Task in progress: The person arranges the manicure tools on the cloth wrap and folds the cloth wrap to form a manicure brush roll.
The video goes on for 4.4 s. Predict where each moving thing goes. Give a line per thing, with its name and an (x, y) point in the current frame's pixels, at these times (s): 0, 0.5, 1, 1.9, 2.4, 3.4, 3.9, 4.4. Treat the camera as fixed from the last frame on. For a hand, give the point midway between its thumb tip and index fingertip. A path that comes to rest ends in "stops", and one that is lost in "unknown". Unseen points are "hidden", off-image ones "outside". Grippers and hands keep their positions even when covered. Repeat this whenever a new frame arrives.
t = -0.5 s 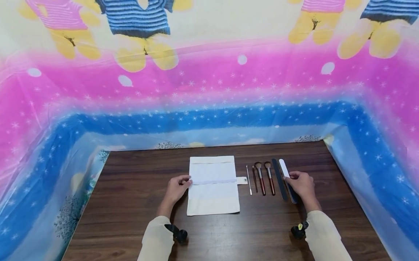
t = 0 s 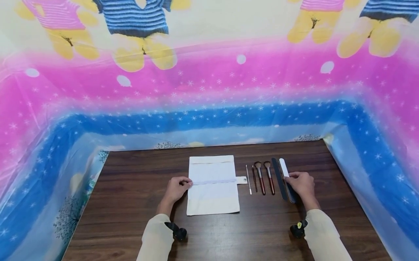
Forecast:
white and grey nail file: (287, 180) (288, 176) (283, 169) (272, 162) (263, 160) (229, 160) (217, 161) (208, 162)
right hand: (279, 175) (281, 170) (276, 162) (265, 156) (257, 154) (225, 155) (214, 157) (205, 158)

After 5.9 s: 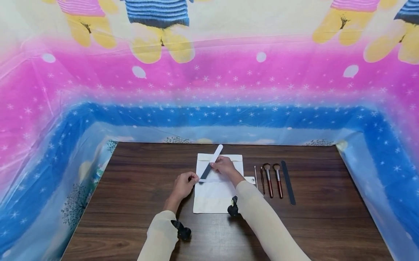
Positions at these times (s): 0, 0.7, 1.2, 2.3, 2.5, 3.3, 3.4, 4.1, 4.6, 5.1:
white and grey nail file: (211, 164) (206, 167) (207, 168) (205, 175) stops
left hand: (195, 176) (195, 176) (195, 176) (195, 177) (195, 177) (194, 176) (194, 179) (194, 196) stops

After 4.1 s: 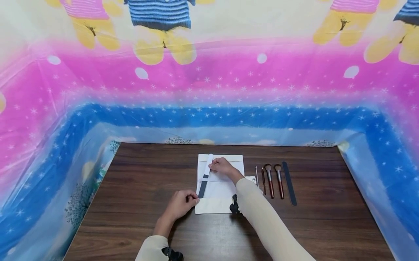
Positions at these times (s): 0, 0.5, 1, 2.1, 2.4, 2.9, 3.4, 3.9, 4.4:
left hand: (195, 196) (196, 197) (196, 196) (195, 195) (195, 191) (204, 177) (209, 176) stops
right hand: (206, 165) (206, 165) (206, 166) (204, 173) (205, 169) (210, 163) (210, 162) (210, 162) (217, 160)

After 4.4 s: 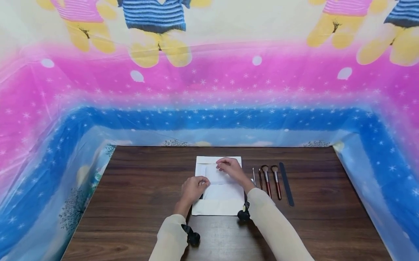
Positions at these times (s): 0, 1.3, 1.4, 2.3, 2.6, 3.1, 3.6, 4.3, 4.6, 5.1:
black nail file: (286, 184) (286, 184) (286, 184) (287, 184) (288, 184) (287, 185) (289, 185) (286, 178) (282, 174) (273, 171)
right hand: (214, 161) (268, 162) (271, 163) (279, 177) (279, 179) (279, 179) (280, 178) (278, 169) (275, 166) (267, 163)

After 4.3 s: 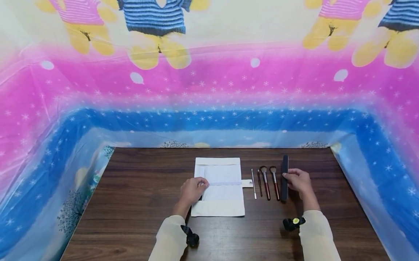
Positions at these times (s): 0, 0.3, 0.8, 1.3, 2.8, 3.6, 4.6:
black nail file: (285, 178) (281, 174) (272, 171) (258, 168) (222, 164) (218, 167) (215, 169)
right hand: (277, 170) (274, 166) (265, 164) (253, 161) (220, 160) (216, 163) (213, 166)

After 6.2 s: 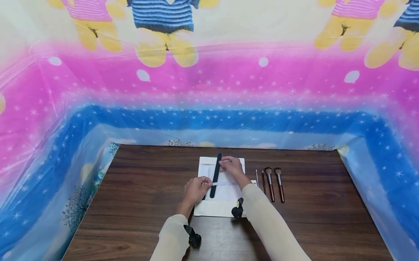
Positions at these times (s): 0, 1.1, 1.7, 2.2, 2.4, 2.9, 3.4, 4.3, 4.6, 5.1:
black nail file: (216, 175) (214, 185) stops
left hand: (208, 181) (208, 181) (208, 181) (208, 180) (211, 181) (218, 182) stops
right hand: (216, 159) (213, 173) (214, 174) (222, 168) (225, 169) (226, 169) (229, 168) (276, 172) (274, 176) (273, 178)

